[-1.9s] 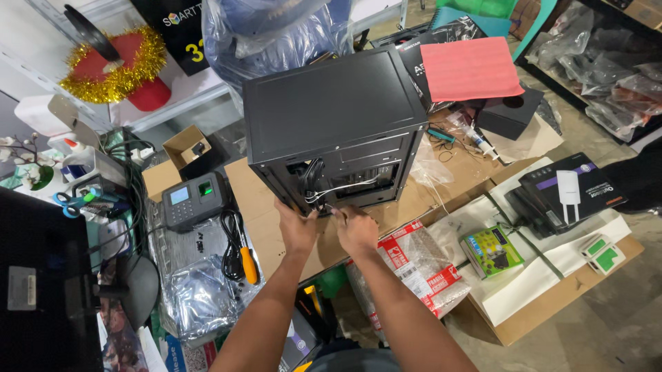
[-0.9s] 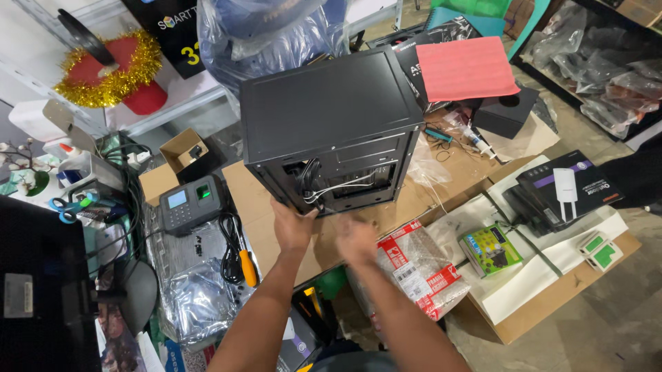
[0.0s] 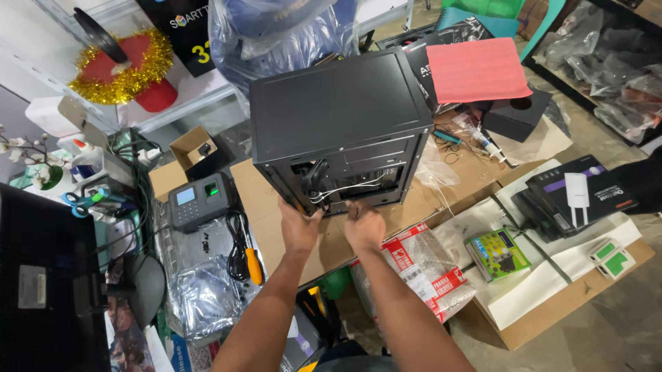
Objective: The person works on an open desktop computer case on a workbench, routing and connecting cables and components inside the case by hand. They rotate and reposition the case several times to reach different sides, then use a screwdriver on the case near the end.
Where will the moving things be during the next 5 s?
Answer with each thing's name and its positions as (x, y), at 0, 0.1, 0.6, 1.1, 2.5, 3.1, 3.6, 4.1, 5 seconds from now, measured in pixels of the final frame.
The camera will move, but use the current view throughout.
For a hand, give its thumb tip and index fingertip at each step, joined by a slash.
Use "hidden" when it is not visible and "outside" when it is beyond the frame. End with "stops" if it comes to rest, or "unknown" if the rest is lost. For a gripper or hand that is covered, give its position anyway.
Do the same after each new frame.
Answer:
white zip tie: (337, 205) (338, 206) (318, 222) (342, 203) (346, 200) (346, 200) (346, 200) (346, 200) hidden
left hand: (324, 211)/(284, 190) (324, 213)/(284, 191) (322, 211)/(282, 189) (324, 208)/(283, 186) (334, 202)/(288, 185) (327, 193)/(288, 182) (327, 193)/(277, 170) (321, 189)/(288, 170) (284, 112)/(248, 123)
right hand: (351, 202)/(354, 208) (351, 202)/(355, 208) (316, 235)/(317, 233) (356, 196)/(362, 204) (397, 193)/(421, 168) (397, 181)/(407, 163) (409, 171)/(413, 151) (413, 170)/(410, 153) (408, 186)/(424, 165)

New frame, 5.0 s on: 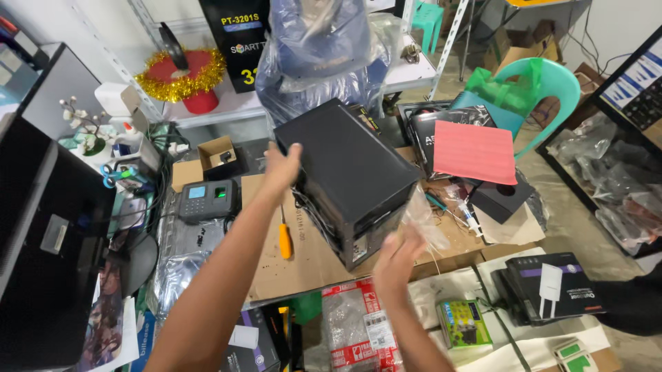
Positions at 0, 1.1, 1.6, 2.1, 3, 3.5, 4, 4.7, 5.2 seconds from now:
black desktop computer case: (345, 181) (294, 193) (296, 193) (291, 194) (303, 196) (298, 191) (338, 197) (395, 193) (397, 198)
left hand: (302, 144)/(270, 144) (301, 142)/(269, 126) (298, 143)/(269, 125) (282, 139)/(256, 124) (287, 139)/(273, 130) (270, 136)/(254, 148) (297, 188)/(295, 192) (345, 240)/(332, 219) (351, 233)/(339, 219)
right hand: (391, 235)/(410, 221) (272, 331)/(272, 274) (337, 251)/(336, 222) (311, 205)/(318, 175) (312, 201)/(311, 193) (312, 232)/(323, 198) (356, 162)/(351, 133) (374, 126)/(366, 114) (375, 127)/(370, 118)

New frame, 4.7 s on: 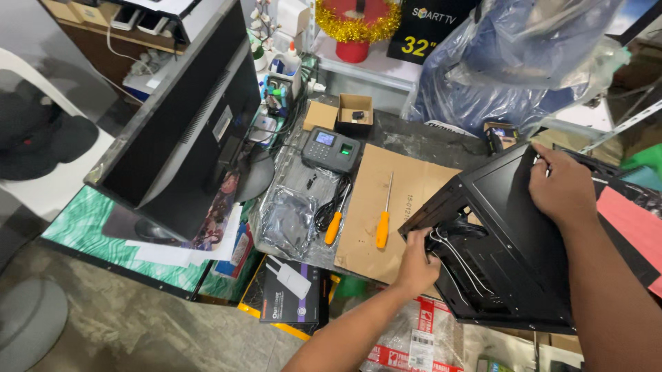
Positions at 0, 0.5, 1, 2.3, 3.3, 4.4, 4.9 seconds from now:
black desktop computer case: (517, 238) (516, 241) (514, 240) (500, 231) (516, 236) (520, 221) (518, 218)
left hand: (434, 254)/(431, 226) (445, 251)/(439, 230) (428, 247)/(428, 230) (412, 238)/(407, 227) (432, 273)/(424, 239) (468, 285)/(462, 254) (471, 269)/(458, 232)
right hand: (539, 161)/(535, 143) (542, 163)/(539, 150) (533, 161)/(531, 150) (511, 152)/(509, 144) (512, 151)/(509, 143) outside/(656, 259) outside/(648, 248)

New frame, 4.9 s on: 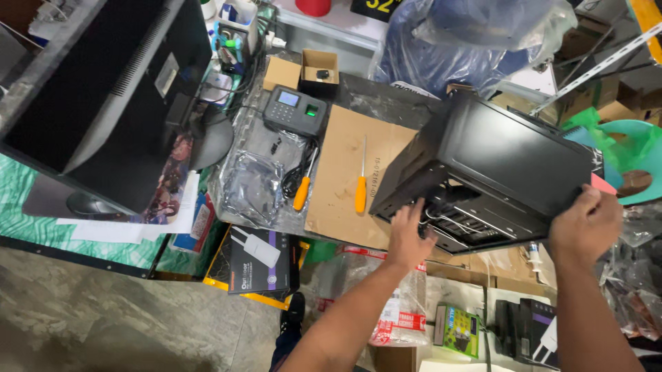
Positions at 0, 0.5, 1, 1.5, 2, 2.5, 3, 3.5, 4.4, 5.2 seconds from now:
black desktop computer case: (480, 176) (483, 167) (476, 164) (466, 163) (456, 158) (456, 158) (456, 158) (473, 168) (479, 170) (479, 170)
white zip tie: hidden hidden hidden hidden (455, 263) (466, 276) (425, 280) (401, 224) (411, 224) (407, 229)
left hand: (435, 227)/(423, 193) (432, 222)/(424, 201) (424, 219)/(416, 201) (393, 221)/(389, 203) (377, 215)/(375, 210) (372, 217)/(378, 207) (379, 220)/(378, 208) (392, 226)/(387, 211) (405, 226)/(396, 209) (398, 228)/(389, 216)
right hand: (594, 202)/(582, 198) (588, 162)/(574, 164) (580, 158)/(568, 163) (555, 156)/(545, 155) (474, 255)/(486, 262) (454, 300)/(455, 292) (437, 259)/(430, 252) (410, 227)/(403, 220) (420, 228)/(417, 223) (403, 243)/(405, 240)

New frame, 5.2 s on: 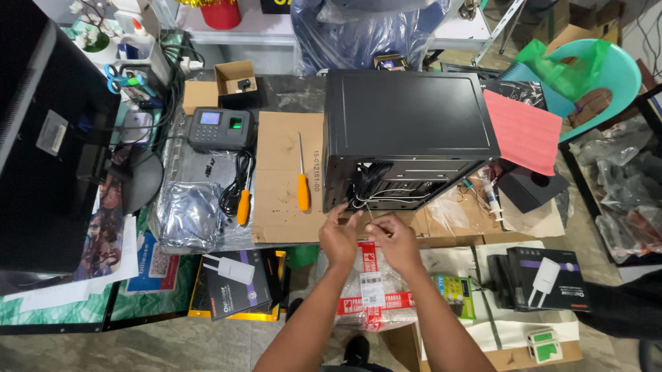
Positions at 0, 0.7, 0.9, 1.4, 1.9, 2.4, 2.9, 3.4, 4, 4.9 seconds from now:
white zip tie: (368, 212) (352, 206) (351, 205) (350, 205) (350, 205) (350, 205) (351, 207) (351, 208) (364, 208) (353, 208)
left hand: (359, 213)/(348, 204) (348, 215)/(350, 211) (345, 218)/(346, 210) (343, 215)/(343, 210) (343, 215)/(343, 210) (344, 215)/(344, 210) (348, 218)/(348, 214) (355, 220)/(350, 212) (352, 207)/(341, 194) (358, 211)/(341, 193)
right hand: (371, 226)/(373, 223) (359, 221)/(355, 220) (358, 223)/(354, 222) (358, 222)/(355, 219) (359, 221)/(355, 218) (358, 221)/(355, 218) (354, 219)/(351, 216) (358, 226)/(360, 224) (386, 210)/(391, 205) (364, 214)/(362, 210)

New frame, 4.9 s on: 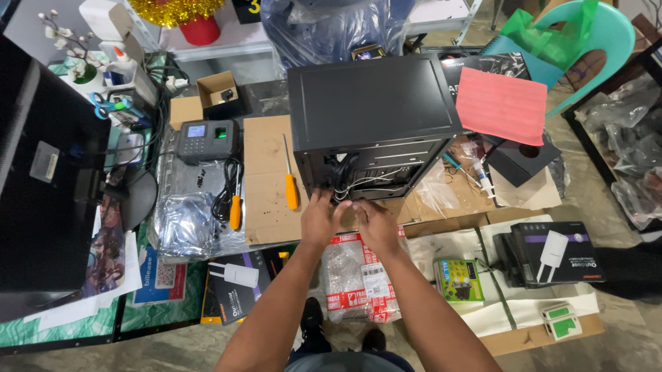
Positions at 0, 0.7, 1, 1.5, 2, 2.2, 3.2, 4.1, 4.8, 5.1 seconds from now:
left hand: (351, 204)/(333, 188) (348, 204)/(332, 205) (350, 203)/(332, 203) (345, 207)/(330, 208) (345, 205)/(334, 207) (347, 203)/(337, 202) (332, 204)/(322, 195) (328, 199)/(321, 191) (334, 196)/(310, 186) (331, 191)/(278, 168)
right hand: (358, 207)/(356, 203) (357, 203)/(356, 202) (358, 207)/(354, 206) (358, 205)/(354, 205) (364, 201)/(360, 199) (375, 199)/(373, 197) (346, 206)/(343, 194) (348, 204)/(347, 193) (344, 195)/(348, 188) (333, 198)/(344, 184)

